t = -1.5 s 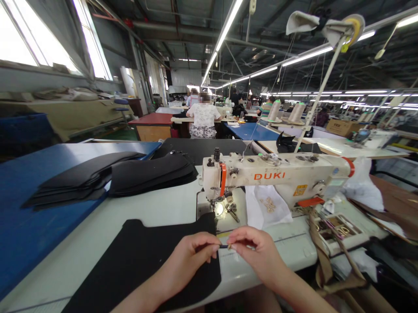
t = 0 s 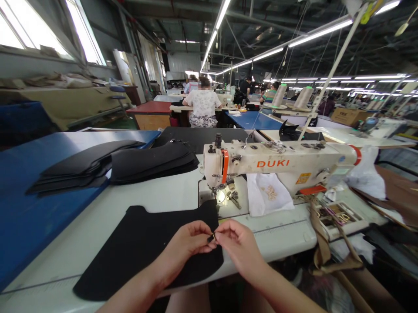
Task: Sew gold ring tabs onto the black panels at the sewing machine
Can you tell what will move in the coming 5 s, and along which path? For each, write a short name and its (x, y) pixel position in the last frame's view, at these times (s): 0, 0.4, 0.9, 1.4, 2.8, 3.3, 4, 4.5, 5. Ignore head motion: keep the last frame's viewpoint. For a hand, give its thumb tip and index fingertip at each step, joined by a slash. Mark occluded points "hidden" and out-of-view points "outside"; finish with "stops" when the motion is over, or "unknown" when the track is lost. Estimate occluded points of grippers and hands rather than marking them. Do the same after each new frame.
black fabric panel: (145, 249) (145, 249) (145, 249) (145, 249) (152, 249) (152, 248) (155, 248) (157, 247) (156, 243)
black tab with gold ring: (213, 237) (213, 235) (216, 234) (218, 231) (216, 220) (213, 212) (214, 213) (214, 218) (213, 216)
left hand: (217, 238)/(212, 238) (211, 238)/(207, 241) (216, 237)/(211, 230) (217, 235)/(215, 234) (207, 223)/(210, 201) (208, 217)/(212, 212) (210, 212)/(212, 218) (210, 212)/(211, 219) (212, 214)/(209, 222)
right hand: (215, 236)/(216, 235) (220, 239)/(216, 242) (222, 235)/(222, 239) (221, 233)/(221, 232) (220, 221)/(222, 223) (214, 213)/(214, 215) (214, 211)/(213, 215) (214, 274)/(210, 239) (215, 239)/(211, 235)

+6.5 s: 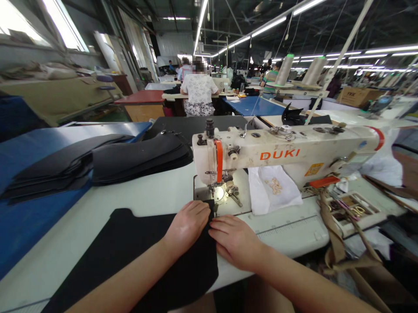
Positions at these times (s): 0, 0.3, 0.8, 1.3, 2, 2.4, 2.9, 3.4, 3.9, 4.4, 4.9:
black fabric panel: (142, 259) (142, 260) (143, 262) (144, 261) (144, 261) (142, 260) (145, 254) (154, 234) stops
black tab with gold ring: (212, 215) (212, 213) (213, 213) (213, 213) (213, 211) (212, 210) (212, 207) (213, 195) (213, 193) (213, 196) (213, 197)
left hand: (211, 215)/(210, 221) (211, 215)/(210, 220) (210, 213)/(207, 223) (209, 214)/(209, 221) (210, 215)/(211, 220) (210, 216)/(211, 219) (208, 214)/(214, 210) (210, 201)/(215, 199) stops
right hand: (214, 243)/(207, 236) (214, 239)/(208, 233) (214, 238)/(210, 233) (214, 237)/(210, 233) (214, 238)/(209, 230) (214, 235)/(209, 225) (214, 220)/(213, 220) (216, 207)/(214, 207) (217, 206)/(215, 206) (217, 207)/(213, 207) (217, 210)/(215, 211)

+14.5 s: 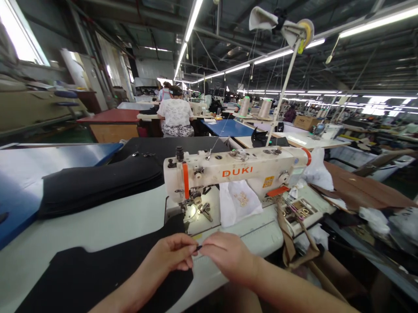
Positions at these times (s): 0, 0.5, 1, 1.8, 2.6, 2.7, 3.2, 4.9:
black tab with gold ring: (199, 248) (183, 242) (181, 249) (185, 244) (183, 243) (182, 244) (183, 246) (176, 266)
left hand: (200, 246)/(198, 250) (178, 248)/(180, 242) (182, 251)/(181, 247) (175, 251)/(180, 247) (182, 249)/(179, 248) stops
right hand: (203, 258)/(199, 258) (233, 199)/(235, 198) (229, 198)/(231, 196) (196, 244)/(194, 249) (197, 238)/(189, 244) (197, 240)/(187, 247) (197, 247)/(184, 255) (185, 266)/(181, 266)

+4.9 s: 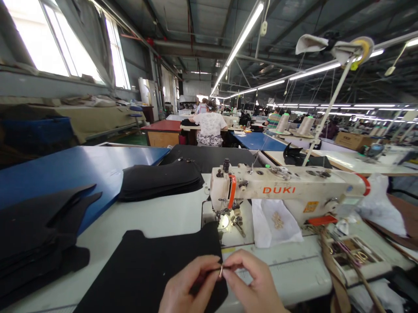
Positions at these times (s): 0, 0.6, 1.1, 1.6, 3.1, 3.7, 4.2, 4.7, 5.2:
black tab with gold ring: (221, 270) (215, 271) (214, 280) (212, 275) (218, 264) (218, 264) (215, 265) (216, 240) (218, 237)
right hand: (228, 273)/(225, 272) (220, 271)/(221, 269) (219, 282)/(219, 282) (216, 281)/(213, 276) (222, 271)/(219, 264) (222, 268)/(218, 269) (219, 269)/(220, 270) (219, 241)/(219, 242) (219, 238)/(218, 240)

